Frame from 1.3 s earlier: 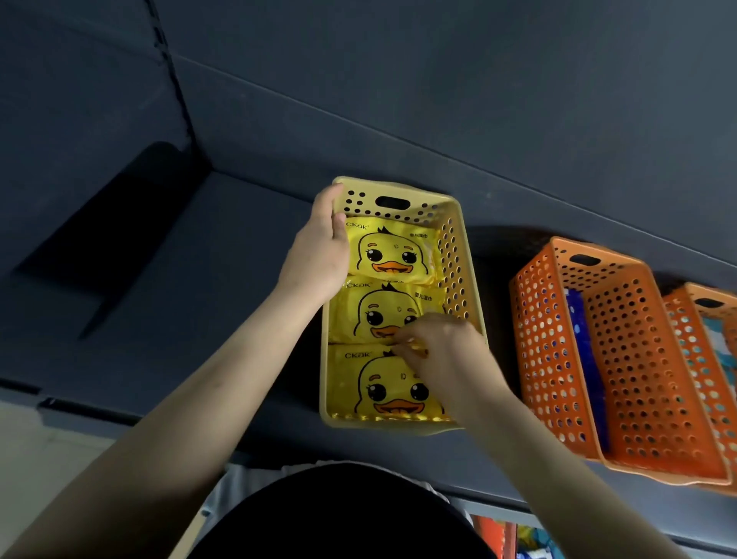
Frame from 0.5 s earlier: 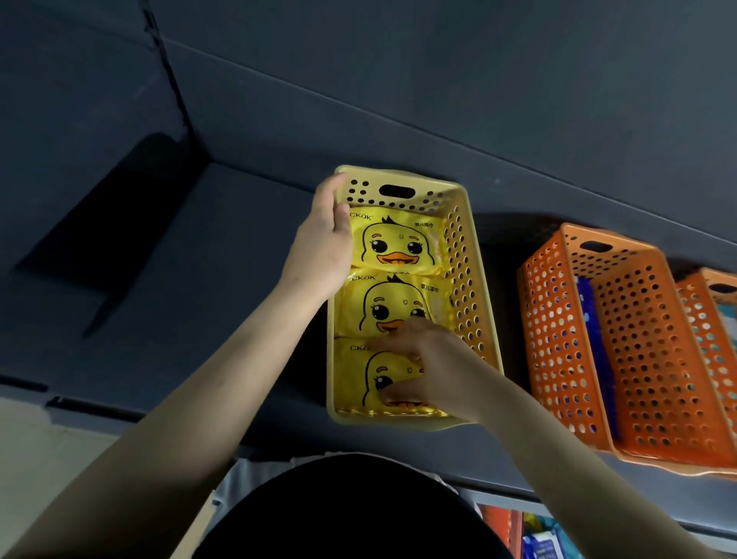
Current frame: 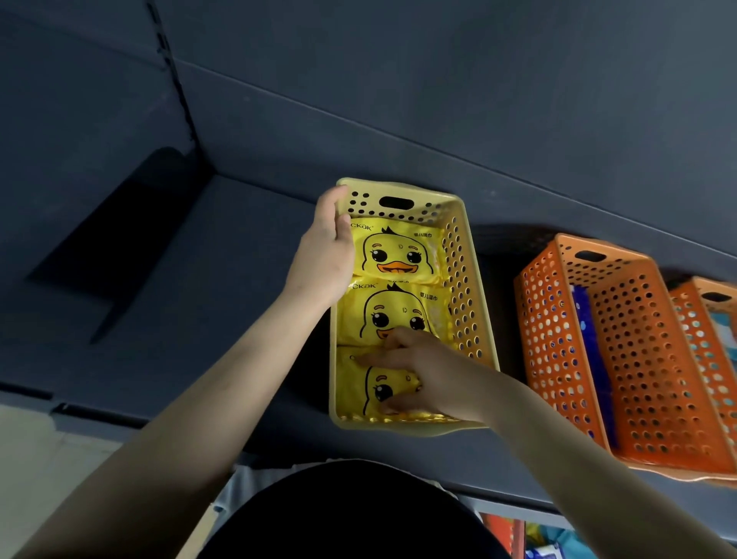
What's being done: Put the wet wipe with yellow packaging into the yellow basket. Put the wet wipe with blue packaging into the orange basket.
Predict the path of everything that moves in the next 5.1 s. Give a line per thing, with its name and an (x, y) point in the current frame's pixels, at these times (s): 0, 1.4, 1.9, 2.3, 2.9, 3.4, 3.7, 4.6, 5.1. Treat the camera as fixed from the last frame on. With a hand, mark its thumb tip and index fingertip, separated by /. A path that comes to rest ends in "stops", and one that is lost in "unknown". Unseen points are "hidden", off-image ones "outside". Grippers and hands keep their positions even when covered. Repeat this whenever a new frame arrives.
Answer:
left hand: (345, 210)/(346, 184) outside outside outside outside/(517, 535) outside outside outside outside/(626, 531)
right hand: (381, 406)/(353, 353) outside outside outside outside outside outside outside outside

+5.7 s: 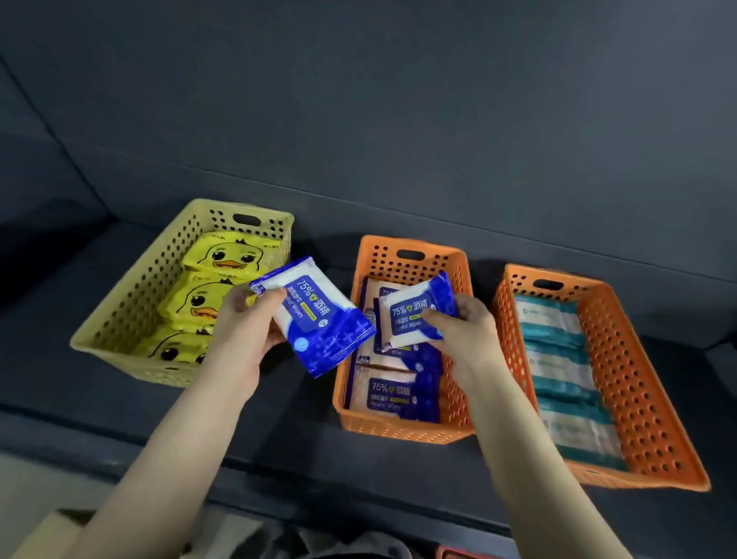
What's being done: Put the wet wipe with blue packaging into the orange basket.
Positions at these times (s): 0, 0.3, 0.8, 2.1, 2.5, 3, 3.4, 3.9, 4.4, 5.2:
blue and white alcohol wipes pack: (313, 315) (319, 271) (337, 249) (389, 380) (391, 397) (393, 394) (390, 391) (402, 377) stops
blue and white alcohol wipes pack: (417, 312) (401, 328) (390, 337) (398, 335) stops
left hand: (283, 288)/(272, 284) (295, 265)/(278, 261) (319, 250)/(307, 223) (366, 304)/(368, 256) (367, 305)/(368, 256) (368, 304)/(371, 258) (369, 302)/(372, 257) (364, 291)/(373, 268) outside outside
right hand: (424, 308)/(437, 299) (408, 325)/(422, 316) (397, 341)/(413, 309) (404, 367)/(395, 349) (398, 394)/(401, 368) (394, 385)/(397, 362) (393, 394)/(392, 364) (439, 365)/(447, 340) outside outside

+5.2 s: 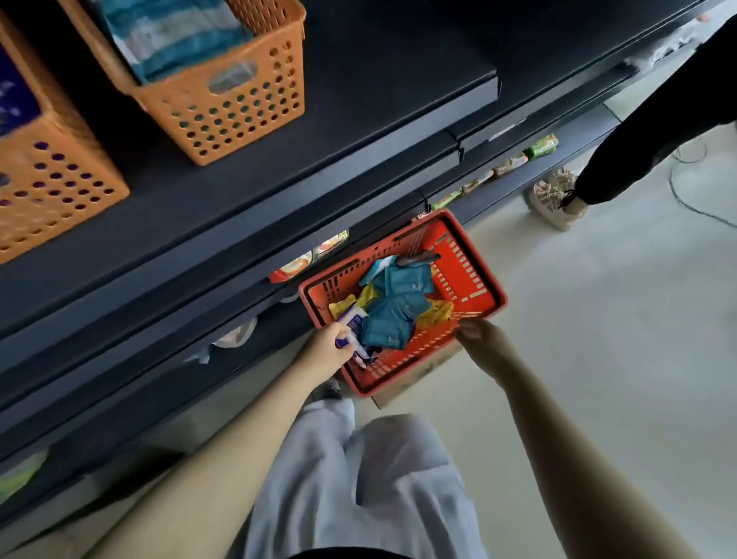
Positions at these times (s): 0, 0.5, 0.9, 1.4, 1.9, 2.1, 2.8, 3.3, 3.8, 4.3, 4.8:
blue and white alcohol wipes pack: (351, 324) (357, 318) (354, 319) (357, 320) (358, 303) (365, 285) (426, 234) outside outside outside outside
teal wet wipes pack: (386, 331) (386, 331) (385, 333) (384, 334) (385, 316) (402, 288) (489, 212) (153, 205) outside outside (179, 30)
left hand: (352, 347)/(349, 336) (357, 321)/(347, 318) (360, 316)/(353, 309) (360, 317)/(357, 324) (350, 294)/(352, 296) (356, 277)/(360, 278) (409, 228)/(399, 200) outside outside outside outside
right hand: (457, 335)/(457, 329) (408, 320)/(407, 312) (398, 325)/(396, 320) (395, 336)/(405, 338) (397, 315)/(399, 312) (415, 293)/(412, 282) (471, 231)/(450, 162) (175, 148)/(119, 163) (45, 71)/(36, 25) outside outside

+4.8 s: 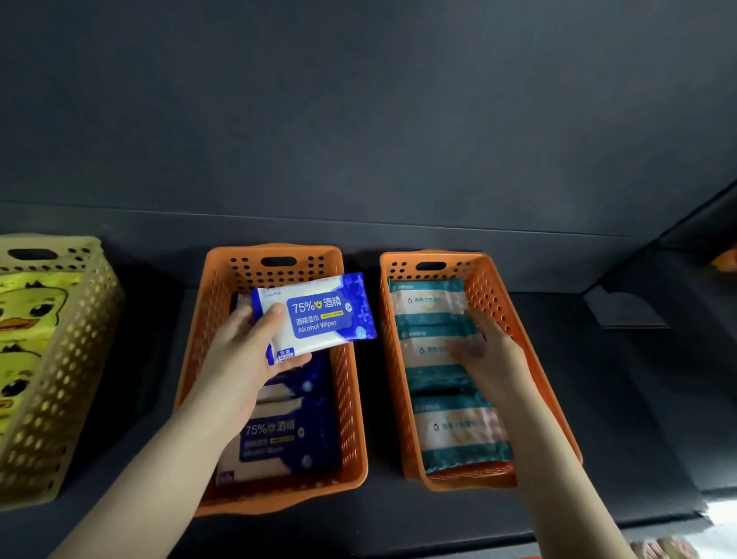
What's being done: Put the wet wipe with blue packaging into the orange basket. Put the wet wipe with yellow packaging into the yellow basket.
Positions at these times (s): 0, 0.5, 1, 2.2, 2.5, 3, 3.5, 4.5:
blue and white alcohol wipes pack: (313, 316) (306, 316) (264, 296) (264, 310) (265, 308) (277, 315) stops
left hand: (282, 304)/(285, 293) (269, 306)/(271, 295) (208, 277)/(227, 267) (202, 296)/(220, 279) (204, 289)/(214, 283) (151, 315)/(168, 294) outside outside
right hand: (452, 339)/(465, 306) (434, 357)/(443, 328) (345, 291)/(342, 280) (268, 313)/(280, 291) (272, 310)/(281, 285) (297, 342)/(319, 295) outside outside

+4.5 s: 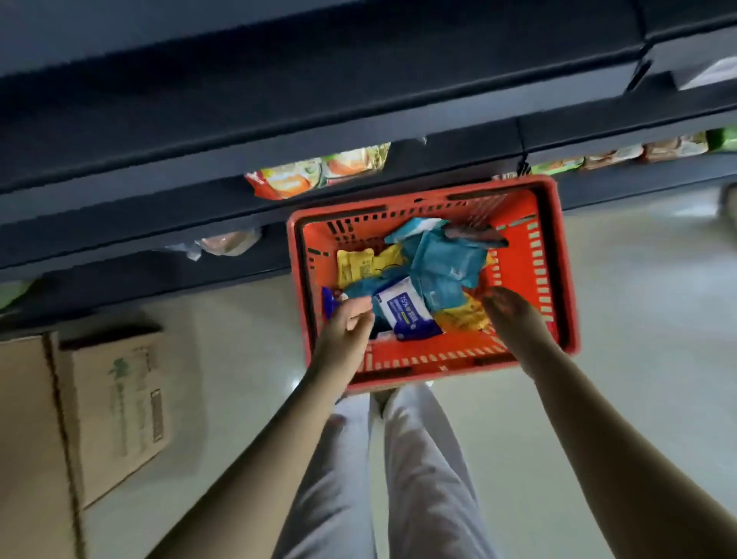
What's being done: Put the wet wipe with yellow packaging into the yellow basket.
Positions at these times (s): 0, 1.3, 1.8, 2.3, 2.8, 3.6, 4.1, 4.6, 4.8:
teal wet wipes pack: (449, 259) (449, 265) (461, 262) hidden hidden hidden hidden outside outside
yellow duck wet wipes pack: (368, 264) (378, 261) (380, 246) hidden hidden hidden hidden hidden hidden
left hand: (374, 308)/(372, 300) (374, 261)/(360, 258) (371, 223)/(357, 222) unknown
right hand: (480, 298)/(483, 291) (450, 269)/(452, 265) (474, 275)/(474, 263) unknown

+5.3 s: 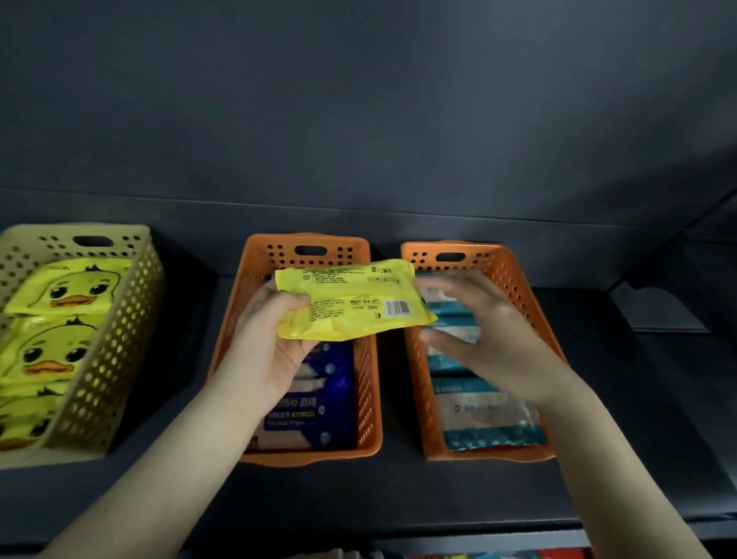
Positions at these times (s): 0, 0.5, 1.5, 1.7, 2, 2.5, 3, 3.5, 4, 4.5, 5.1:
yellow duck wet wipes pack: (351, 300) (95, 242) outside outside outside (17, 330) (13, 346) (17, 348) (4, 346) outside hidden
left hand: (309, 299)/(314, 273) (51, 224)/(82, 218) outside outside outside outside outside outside outside outside outside
right hand: (422, 332)/(413, 282) (167, 248)/(158, 248) (89, 233)/(73, 245) (64, 202)/(72, 253) outside/(30, 235) (45, 293)/(77, 291) (5, 328)/(53, 296) (6, 334)/(38, 286) outside/(26, 289) (111, 377)/(152, 324) outside

